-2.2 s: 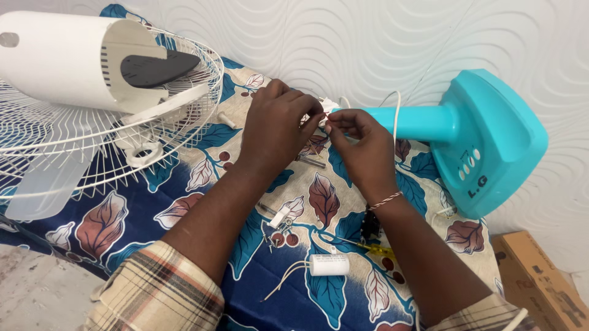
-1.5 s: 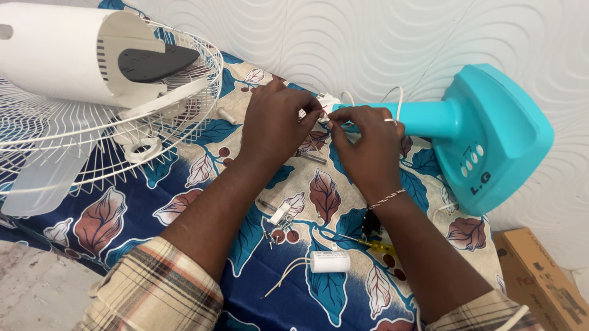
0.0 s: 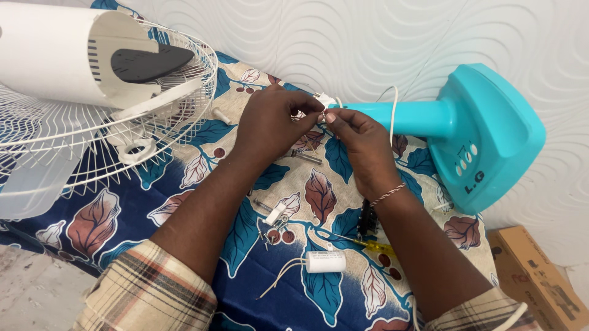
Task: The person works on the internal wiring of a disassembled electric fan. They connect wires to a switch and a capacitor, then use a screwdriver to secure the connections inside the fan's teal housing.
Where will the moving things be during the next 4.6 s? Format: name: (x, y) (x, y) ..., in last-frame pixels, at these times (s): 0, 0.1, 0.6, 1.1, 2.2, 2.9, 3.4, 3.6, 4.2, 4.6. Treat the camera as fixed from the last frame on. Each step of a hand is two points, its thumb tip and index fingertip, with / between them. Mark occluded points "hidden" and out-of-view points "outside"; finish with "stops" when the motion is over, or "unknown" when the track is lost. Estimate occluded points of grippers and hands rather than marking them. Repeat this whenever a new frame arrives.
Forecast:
white power cord: (394, 112) (394, 112) (394, 112) (394, 112) (394, 112) (394, 112) (394, 112) (394, 112) (389, 92) (393, 130)
left hand: (321, 114)/(319, 110) (324, 115)/(319, 113) (318, 127)/(314, 122) (317, 134)/(313, 126) (317, 123)/(315, 116) (318, 125)/(317, 117) (318, 126)/(314, 120) (314, 127)/(307, 122) (316, 124)/(312, 119) (317, 122)/(314, 116)
right hand: (329, 118)/(324, 115) (327, 117)/(324, 116) (329, 120)/(338, 104) (330, 119)/(343, 105) (324, 128)/(339, 111) (327, 123)/(326, 118) (321, 131)/(327, 122) (322, 134)/(323, 124) (368, 116)/(366, 102) (412, 112)/(405, 98)

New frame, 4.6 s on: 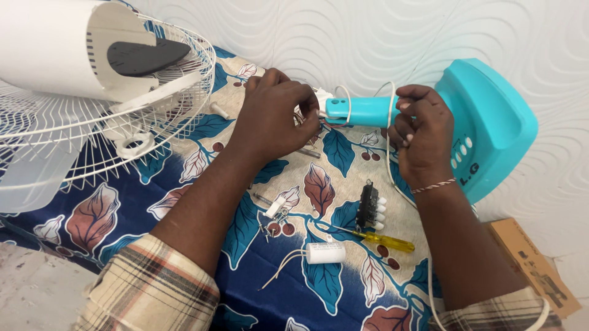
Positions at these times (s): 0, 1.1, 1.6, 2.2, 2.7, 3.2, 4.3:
teal fan base with stand: (474, 125) (474, 125) (474, 125) (474, 125) (474, 125) (474, 125) (427, 139)
black switch block with white buttons: (370, 207) (370, 207) (370, 207) (371, 219) (435, 135) hidden (523, 107)
white power cord: (390, 124) (391, 111) (388, 121) outside stops
left hand: (314, 117)/(312, 111) (276, 82)/(267, 86) (281, 88)/(270, 95) (281, 84)/(264, 99) (306, 87)/(296, 86) (520, 222)/(468, 150) (423, 171)/(398, 133)
right hand: (408, 106)/(402, 93) (377, 125)/(369, 126) (371, 130)/(368, 135) (350, 209)/(379, 213) (419, 102)/(397, 103) outside (523, 82)/(490, 69)

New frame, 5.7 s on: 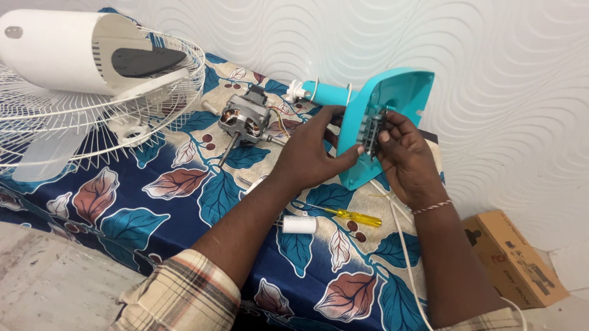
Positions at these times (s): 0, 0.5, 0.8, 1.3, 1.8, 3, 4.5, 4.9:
teal fan base with stand: (379, 109) (378, 109) (376, 109) (368, 107) (364, 113) (369, 109) stops
black switch block with white buttons: (372, 131) (364, 132) (362, 132) (348, 132) (342, 127) (343, 133) (342, 118) (342, 118)
white cylindrical capacitor: (299, 224) (299, 224) (299, 224) (299, 224) (299, 224) (379, 143) (356, 157) (355, 158)
thin yellow wire: hidden hidden hidden (387, 110) (387, 110) (387, 110) (391, 135) (384, 114)
left hand: (363, 152)/(347, 112) (360, 153)/(346, 111) (357, 151)/(345, 108) (351, 134)/(333, 110) (343, 131)/(327, 108) (339, 133)/(329, 77) (349, 140)/(346, 132) (350, 141)/(346, 133)
right hand: (382, 134)/(382, 113) (371, 135)/(373, 116) (368, 135)/(372, 117) (347, 140)/(352, 120) (333, 159)/(341, 164) (391, 120)/(395, 115) (369, 202)/(374, 193) (378, 148)/(375, 146)

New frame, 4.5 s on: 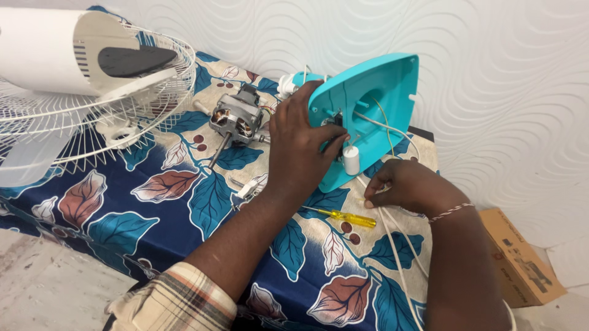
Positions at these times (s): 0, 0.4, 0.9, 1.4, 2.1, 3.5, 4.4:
teal fan base with stand: (363, 110) (362, 110) (362, 107) (363, 108) (363, 107) (377, 105) (373, 102)
white cylindrical capacitor: (352, 160) (351, 160) (352, 159) (351, 164) (349, 172) (355, 170) (358, 165)
thin yellow wire: (388, 136) (381, 115) (377, 109) (377, 112) (378, 113) hidden (379, 106)
left hand: (345, 142)/(341, 134) (345, 143)/(342, 135) (347, 141)/(343, 132) (347, 142)/(343, 129) (352, 139)/(346, 131) (365, 131)/(353, 130) (364, 128)/(359, 125)
right hand: (366, 205)/(371, 195) (375, 150)/(372, 148) (361, 138)/(360, 133) (358, 140)/(358, 135) (357, 140)/(359, 133) (366, 129)/(366, 119) (373, 126)/(367, 118)

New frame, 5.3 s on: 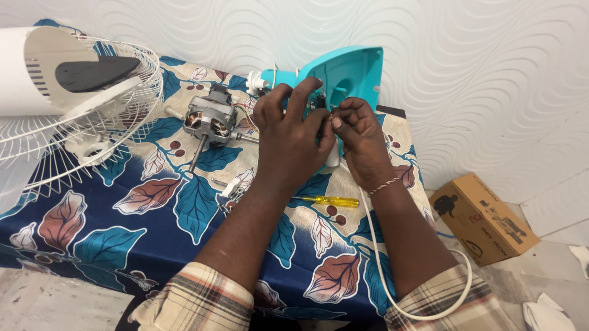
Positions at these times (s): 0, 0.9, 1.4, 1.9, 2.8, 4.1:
right hand: (334, 121)/(340, 105) (334, 125)/(342, 110) (335, 125)/(345, 110) (335, 124)/(344, 110) (334, 122)/(344, 109) (332, 129)/(348, 121)

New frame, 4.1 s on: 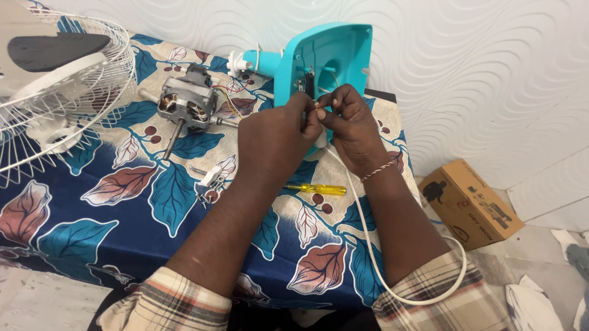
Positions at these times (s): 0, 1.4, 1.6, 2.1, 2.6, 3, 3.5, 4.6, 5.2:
white power cord: (360, 207) (360, 207) (360, 207) (360, 207) (380, 237) (399, 244) (463, 254) stops
thin yellow wire: (331, 77) (341, 90) stops
left hand: (317, 111)/(307, 110) (311, 127)/(304, 120) (308, 123)/(304, 120) (310, 123)/(305, 117) (312, 124)/(304, 116) (311, 125)/(303, 115) (313, 123)/(306, 119) (327, 129)/(316, 125) (326, 126)/(314, 125)
right hand: (320, 115)/(337, 105) (322, 143)/(331, 118) (334, 171)/(327, 154) (359, 235)/(335, 216) (394, 275)/(371, 251) (421, 274)/(412, 254) (522, 244)/(498, 227) (336, 113)/(335, 126) (332, 114)/(329, 118)

